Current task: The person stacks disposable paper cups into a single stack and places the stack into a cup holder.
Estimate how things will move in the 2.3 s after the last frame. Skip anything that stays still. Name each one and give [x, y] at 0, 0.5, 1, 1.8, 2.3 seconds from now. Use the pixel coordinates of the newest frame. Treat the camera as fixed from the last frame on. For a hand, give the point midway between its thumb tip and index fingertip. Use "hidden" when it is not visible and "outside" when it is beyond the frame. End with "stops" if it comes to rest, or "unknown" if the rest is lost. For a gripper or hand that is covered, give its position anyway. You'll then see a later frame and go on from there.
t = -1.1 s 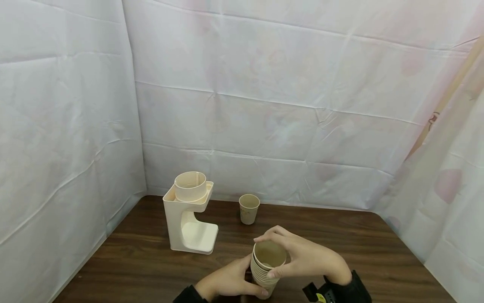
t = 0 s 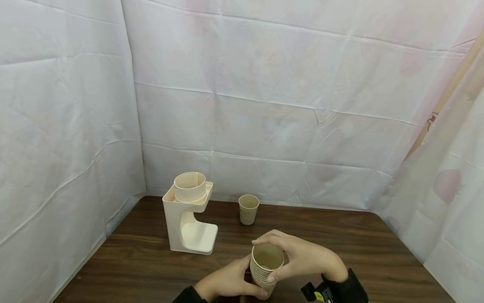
right hand: [260, 264] [266, 251] [270, 239] [271, 222] [265, 213]

